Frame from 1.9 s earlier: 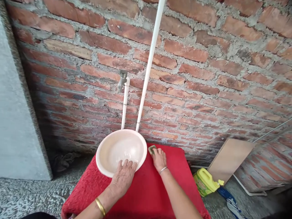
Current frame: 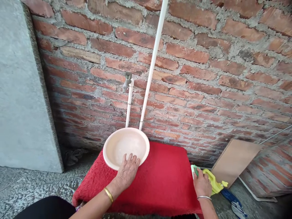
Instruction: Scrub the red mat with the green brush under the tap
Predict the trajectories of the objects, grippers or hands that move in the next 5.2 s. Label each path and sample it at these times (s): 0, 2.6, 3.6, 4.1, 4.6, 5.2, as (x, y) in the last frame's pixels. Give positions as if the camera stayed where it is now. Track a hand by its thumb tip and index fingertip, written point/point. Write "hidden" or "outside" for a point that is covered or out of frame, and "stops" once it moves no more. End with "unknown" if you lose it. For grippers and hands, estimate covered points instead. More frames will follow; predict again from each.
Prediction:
green scrub brush: (194, 172) (151, 156) (180, 162) (169, 172) (157, 185) (158, 177)
pale pink plastic basin: (126, 148) (130, 150) (161, 150) stops
right hand: (194, 170)/(194, 168) (153, 150)/(150, 149) (181, 156)/(177, 154) unknown

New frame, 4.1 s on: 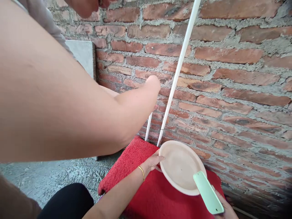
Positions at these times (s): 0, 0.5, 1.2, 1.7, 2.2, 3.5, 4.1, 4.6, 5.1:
green scrub brush: (192, 201) (174, 211) (177, 200) (141, 199) outside hidden (164, 204) outside (135, 168)
left hand: (166, 159)/(165, 152) (120, 166)/(122, 158) (125, 171)/(122, 161) (125, 170)/(121, 161) (125, 170)/(121, 161) (124, 171)/(121, 160) (124, 171)/(121, 161) (126, 171)/(122, 160) (127, 172)/(123, 160)

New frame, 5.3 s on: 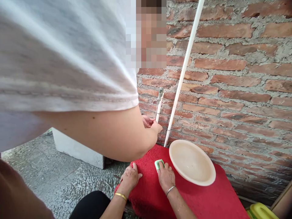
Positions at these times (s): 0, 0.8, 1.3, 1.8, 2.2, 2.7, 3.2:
green scrub brush: (160, 166) (227, 210) (204, 212) (218, 204) (229, 201) (216, 188) (174, 198)
left hand: (141, 174)/(134, 164) (137, 173)/(132, 165) (137, 172)/(131, 167) (137, 172)/(133, 166) (142, 175)/(141, 165) (141, 179)/(140, 165) (129, 170)/(130, 167)
right hand: (161, 170)/(159, 164) (230, 212)/(225, 202) outside/(202, 206) (223, 211)/(219, 200) (233, 206)/(229, 197) (221, 193)/(219, 186) (176, 198)/(173, 188)

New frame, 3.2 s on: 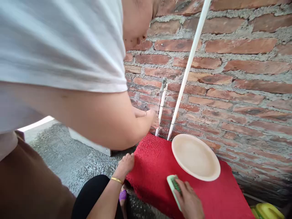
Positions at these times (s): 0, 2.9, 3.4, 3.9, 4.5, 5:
green scrub brush: (175, 189) (242, 192) (221, 168) (215, 194) outside (228, 214)
right hand: (177, 189)/(174, 180) (238, 192)/(241, 186) (221, 171)/(223, 166) (212, 195)/(215, 187) outside/(248, 211) outside/(226, 211)

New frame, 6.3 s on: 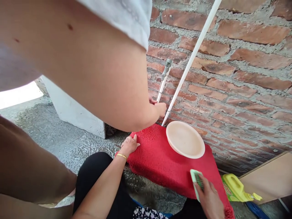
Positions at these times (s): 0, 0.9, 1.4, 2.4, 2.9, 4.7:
green scrub brush: (198, 182) (169, 174) (154, 169) (162, 176) (191, 179) (210, 181)

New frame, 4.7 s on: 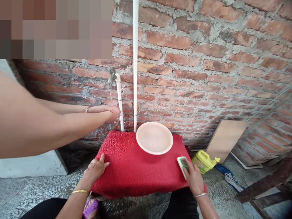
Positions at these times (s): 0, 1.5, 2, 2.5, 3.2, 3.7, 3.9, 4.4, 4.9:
green scrub brush: (183, 165) (175, 150) (177, 149) (179, 148) (177, 154) (176, 159) (143, 168) (184, 164) (143, 170)
right hand: (184, 167)/(185, 161) (174, 151)/(176, 148) unknown

